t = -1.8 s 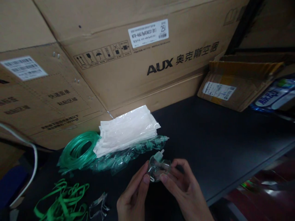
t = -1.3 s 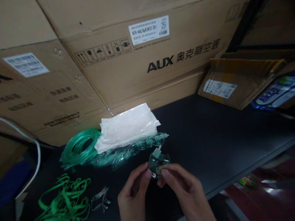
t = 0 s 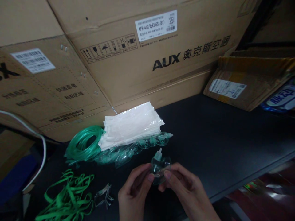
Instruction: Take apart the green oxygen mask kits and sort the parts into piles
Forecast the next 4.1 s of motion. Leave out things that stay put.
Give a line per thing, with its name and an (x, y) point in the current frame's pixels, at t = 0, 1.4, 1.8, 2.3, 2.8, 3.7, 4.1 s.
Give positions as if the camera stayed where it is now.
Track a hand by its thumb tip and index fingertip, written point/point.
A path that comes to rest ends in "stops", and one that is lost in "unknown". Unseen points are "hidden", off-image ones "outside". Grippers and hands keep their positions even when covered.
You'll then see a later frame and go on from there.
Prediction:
clear green oxygen mask: (161, 167) (158, 170) (161, 172) (163, 168) (159, 175) (162, 195) (163, 196)
metal nose clip: (157, 176) (156, 183) (155, 188) (156, 181) (152, 184) (156, 195) (154, 195)
left hand: (153, 173)/(148, 167) (154, 180)/(149, 173) (152, 182)/(146, 176) (147, 177)/(154, 178) (151, 182)/(157, 182) (156, 204)/(158, 197) (153, 198)/(157, 199)
right hand: (164, 171)/(162, 178) (161, 176)/(159, 181) (165, 179)/(161, 186) (166, 176)/(162, 179) (163, 187)/(159, 190) (166, 191)/(165, 197) (161, 191)/(158, 192)

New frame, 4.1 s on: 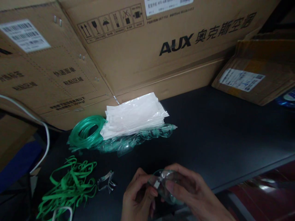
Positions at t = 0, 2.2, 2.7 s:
clear green oxygen mask: (166, 185) (175, 203) (167, 191)
left hand: (156, 187)/(160, 187) (168, 199)/(166, 196) (153, 178)/(159, 184)

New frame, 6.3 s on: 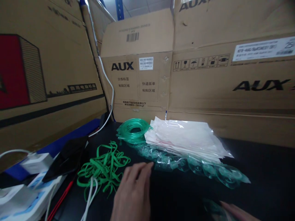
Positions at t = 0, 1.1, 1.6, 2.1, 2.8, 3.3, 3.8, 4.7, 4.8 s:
green elastic strap: hidden hidden (219, 138) outside outside outside outside outside outside
left hand: (144, 176)/(154, 164) (125, 129)/(124, 129) (212, 109)/(210, 121) outside outside/(208, 220) unknown

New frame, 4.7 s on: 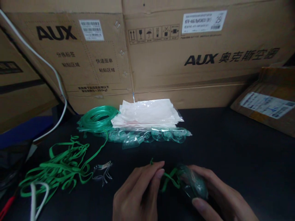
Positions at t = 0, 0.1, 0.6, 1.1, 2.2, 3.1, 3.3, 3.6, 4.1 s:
clear green oxygen mask: (192, 183) (190, 180) (181, 167) (177, 171) (174, 173) (172, 172) (171, 174) (171, 174) (168, 173)
green elastic strap: (169, 177) (164, 179) (153, 165) (154, 168) (151, 165) (152, 167) (156, 170) (158, 171) (154, 171)
left hand: (157, 174)/(167, 166) (151, 169)/(158, 160) (162, 182)/(170, 177) (164, 186)/(172, 185) (163, 189)/(173, 179) (162, 193)/(173, 183) (160, 192)/(170, 183) (158, 191)/(168, 183) (137, 167)/(138, 161)

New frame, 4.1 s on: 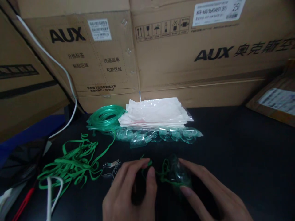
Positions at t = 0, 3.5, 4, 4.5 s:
clear green oxygen mask: (179, 174) (176, 187) stops
green elastic strap: (164, 172) (170, 195) (172, 193) (172, 190)
left hand: (146, 167)/(147, 160) (179, 204)/(183, 184) (170, 198)/(181, 187) (168, 195)/(176, 185)
right hand: (186, 186)/(179, 163) (186, 194)/(179, 191) (190, 185)/(186, 188) (196, 178)/(195, 181)

